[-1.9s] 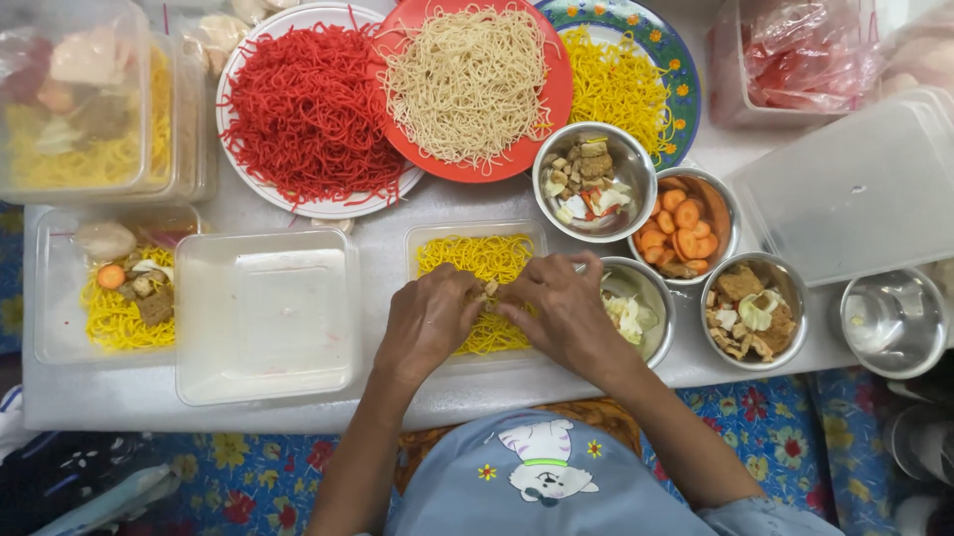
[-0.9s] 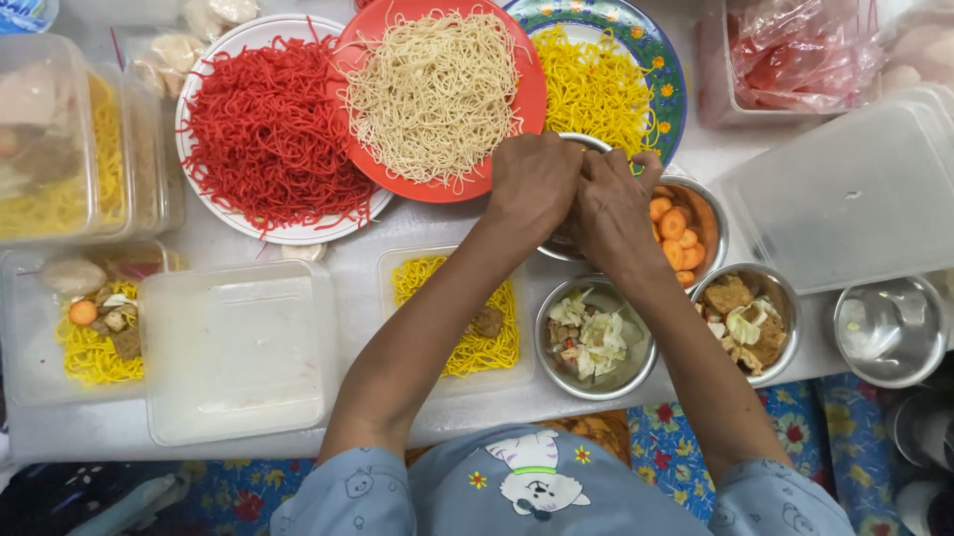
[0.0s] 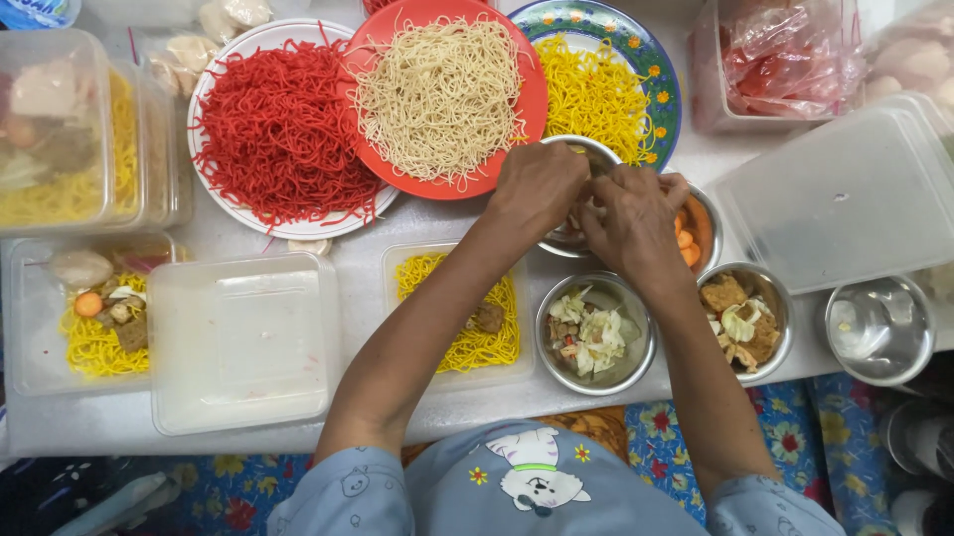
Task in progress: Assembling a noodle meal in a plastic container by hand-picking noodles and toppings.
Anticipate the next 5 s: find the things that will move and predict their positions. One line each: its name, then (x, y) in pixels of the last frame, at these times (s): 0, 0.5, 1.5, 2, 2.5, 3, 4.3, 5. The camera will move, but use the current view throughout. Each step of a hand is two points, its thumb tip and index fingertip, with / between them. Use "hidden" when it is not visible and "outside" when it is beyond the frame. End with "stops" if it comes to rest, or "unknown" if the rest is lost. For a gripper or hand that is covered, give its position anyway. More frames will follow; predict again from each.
pinch of chopped brown meat: hidden (488, 266) (450, 312) stops
brown meat bits: hidden hidden hidden hidden (538, 182) (560, 184) (441, 301) (440, 304)
left hand: (561, 179)/(560, 186) (474, 278)/(471, 277) (430, 312)/(436, 315) (434, 313)/(440, 317) (435, 307)/(440, 302) (542, 185)/(535, 184) (428, 295)/(427, 305) (420, 306)/(417, 311)
right hand: (582, 211)/(590, 204) (517, 278)/(514, 266) (469, 295)/(471, 292) (456, 290)/(467, 287) (526, 247)/(523, 237) (562, 207)/(570, 193) (551, 204)/(556, 197) (454, 292)/(459, 288)

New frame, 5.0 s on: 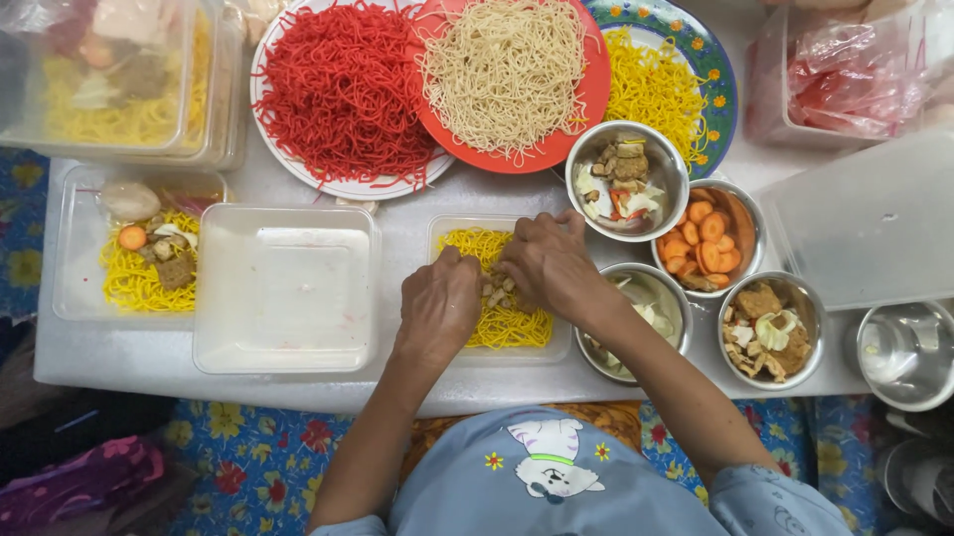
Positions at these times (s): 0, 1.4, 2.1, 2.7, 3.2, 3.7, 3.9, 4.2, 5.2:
small white cabbage piece: hidden (642, 202) (642, 202) (642, 202) (642, 202) (642, 202) (643, 201) (643, 205) (569, 261)
left hand: (471, 277)/(466, 283) (473, 276)/(478, 264) (489, 297)/(486, 286) (486, 295)/(478, 284) (484, 293)/(476, 282) stops
right hand: (503, 269)/(508, 266) (531, 266)/(530, 256) (548, 295)/(547, 285) (659, 194)/(666, 198) (660, 200)/(669, 200) (656, 201)/(663, 198) (648, 202)/(654, 192) (643, 204)/(653, 198) (556, 263)/(558, 257)

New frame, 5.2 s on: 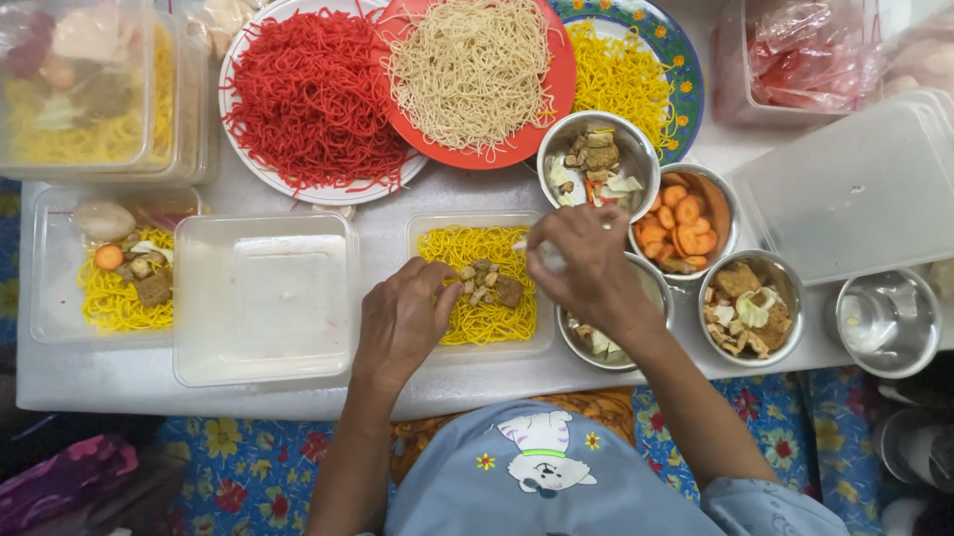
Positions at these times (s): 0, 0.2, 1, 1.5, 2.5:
small white cabbage piece: (543, 252) (531, 255) (496, 266) (496, 266) hidden
left hand: (459, 288)/(449, 281) (451, 294)/(445, 286) (455, 294)/(454, 287) (459, 294)/(455, 288) (472, 272)/(472, 251)
right hand: (533, 255)/(535, 249) (500, 261)/(503, 260) (518, 272)/(512, 257) (628, 183)/(637, 181) (487, 262)/(485, 254)

